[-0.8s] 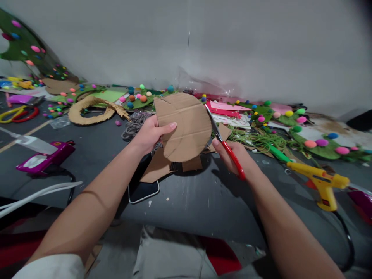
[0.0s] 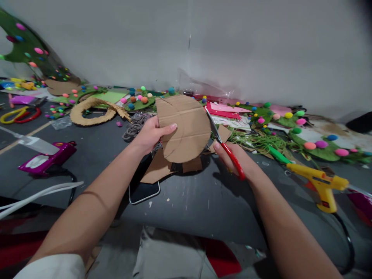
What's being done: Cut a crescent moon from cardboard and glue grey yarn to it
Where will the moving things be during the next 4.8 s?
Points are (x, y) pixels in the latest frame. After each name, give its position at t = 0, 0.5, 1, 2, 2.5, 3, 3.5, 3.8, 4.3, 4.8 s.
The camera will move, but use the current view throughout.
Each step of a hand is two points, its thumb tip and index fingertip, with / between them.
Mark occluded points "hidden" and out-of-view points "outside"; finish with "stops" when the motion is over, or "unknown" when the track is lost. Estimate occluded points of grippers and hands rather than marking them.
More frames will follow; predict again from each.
rounded cardboard piece with crescent outline: (184, 128) (184, 129) (185, 130) (187, 132) (184, 132) (181, 131) (183, 133) (183, 133) (182, 133) (181, 135)
large scissors with red and yellow handles: (221, 143) (222, 144) (231, 139) (221, 145) (223, 143) (221, 146) (220, 146) (220, 145) (221, 146) (220, 148)
left hand: (179, 128)/(176, 119) (179, 128)/(176, 120) (180, 131)/(177, 120) (184, 130)/(176, 114) (179, 127)/(176, 112) (177, 126)/(174, 110) (180, 127)/(175, 111) (179, 127)/(175, 112) (179, 128)/(176, 112) (178, 132)/(179, 112)
right hand: (212, 145)/(225, 159) (211, 143)/(227, 158) (220, 135)/(224, 156) (210, 144)/(225, 159) (212, 142)/(228, 157) (210, 149)/(224, 161) (208, 145)/(225, 159) (209, 146)/(228, 158) (208, 150)/(225, 161) (205, 154)/(223, 163)

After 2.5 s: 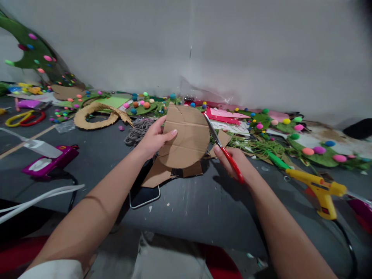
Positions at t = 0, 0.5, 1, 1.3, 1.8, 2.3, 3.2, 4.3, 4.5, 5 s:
right hand: (212, 147)/(227, 162) (210, 154)/(223, 166) (208, 150)/(224, 164) (209, 151)/(227, 163) (208, 154)/(224, 165) (204, 158)/(223, 167) (208, 152)/(222, 163) (211, 150)/(223, 164) (210, 151)/(223, 165) (207, 151)/(227, 164)

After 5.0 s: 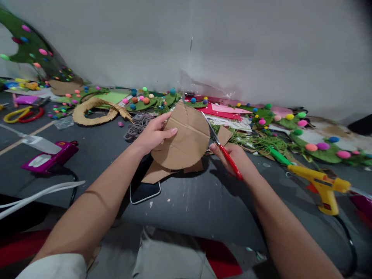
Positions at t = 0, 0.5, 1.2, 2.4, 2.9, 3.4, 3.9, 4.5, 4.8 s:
rounded cardboard piece with crescent outline: (183, 137) (182, 139) (181, 138) (179, 142) (178, 145) (177, 147) stops
left hand: (179, 133)/(181, 113) (180, 134)/(182, 114) (179, 134)/(181, 113) (179, 136)/(183, 116) (180, 140)/(186, 119) (180, 141)/(186, 121) (180, 141)/(187, 122) (179, 141)/(187, 123) (180, 142)/(189, 125)

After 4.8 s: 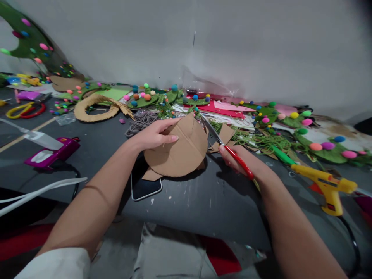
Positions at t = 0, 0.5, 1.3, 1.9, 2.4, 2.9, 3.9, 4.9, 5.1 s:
rounded cardboard piece with crescent outline: (178, 147) (178, 149) (178, 148) (205, 127) (200, 126) (191, 124) (174, 101) (175, 109) (176, 100)
large scissors with red and yellow handles: (225, 147) (222, 150) (228, 141) (250, 131) (259, 130) (247, 134) (226, 141) (222, 151) (215, 149)
left hand: (182, 139)/(190, 122) (182, 141)/(190, 121) (181, 141)/(190, 124) (179, 118)/(173, 112) (183, 130)/(181, 122) (183, 118)/(175, 109) (163, 107)/(157, 96) (164, 107)/(162, 100) (172, 109)/(167, 104)
right hand: (215, 149)/(229, 163) (211, 152)/(230, 164) (216, 139)/(231, 157) (227, 130)/(231, 141) (238, 126)/(236, 136) unknown

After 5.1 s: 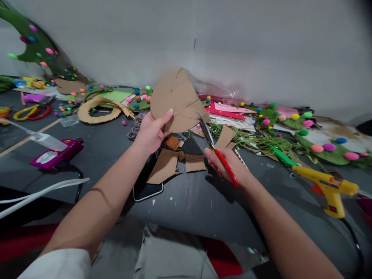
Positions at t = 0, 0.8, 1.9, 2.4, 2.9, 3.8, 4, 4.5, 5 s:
rounded cardboard piece with crescent outline: (177, 102) (180, 98) (187, 101) (189, 101) (187, 99) (183, 96) (184, 96) (181, 99) (179, 93)
large scissors with red and yellow handles: (216, 150) (215, 153) (214, 155) (212, 156) (210, 156) stops
left hand: (173, 111)/(168, 106) (185, 124)/(181, 116) (191, 129)/(186, 120) (185, 121)/(181, 118) (183, 120)/(177, 116) (181, 118)/(176, 114) (181, 119)/(177, 115) (179, 118)/(174, 115) (177, 116)/(172, 113)
right hand: (204, 153)/(214, 166) (202, 158)/(220, 165) (204, 159)/(219, 170) (199, 158)/(218, 172) (198, 158)/(215, 175) (198, 161)/(218, 171) (198, 159)/(218, 170) (195, 158)/(216, 170) (199, 156)/(214, 174)

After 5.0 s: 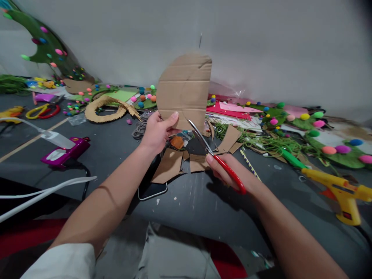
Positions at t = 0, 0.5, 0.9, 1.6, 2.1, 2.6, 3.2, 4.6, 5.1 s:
rounded cardboard piece with crescent outline: (184, 92) (193, 100) (196, 101) (195, 102) (194, 104) (193, 102) (182, 93) (186, 97) (189, 98)
large scissors with red and yellow handles: (213, 155) (216, 155) (218, 155) (221, 156) (218, 155) (217, 155) (217, 155) (216, 154) (214, 155)
left hand: (182, 115)/(177, 113) (190, 120)/(186, 117) (195, 124)/(190, 122) (193, 122)/(190, 118) (191, 119)/(189, 119) (191, 120)/(188, 118) (181, 112)/(177, 110) (182, 114)/(180, 113) (185, 115)/(181, 115)

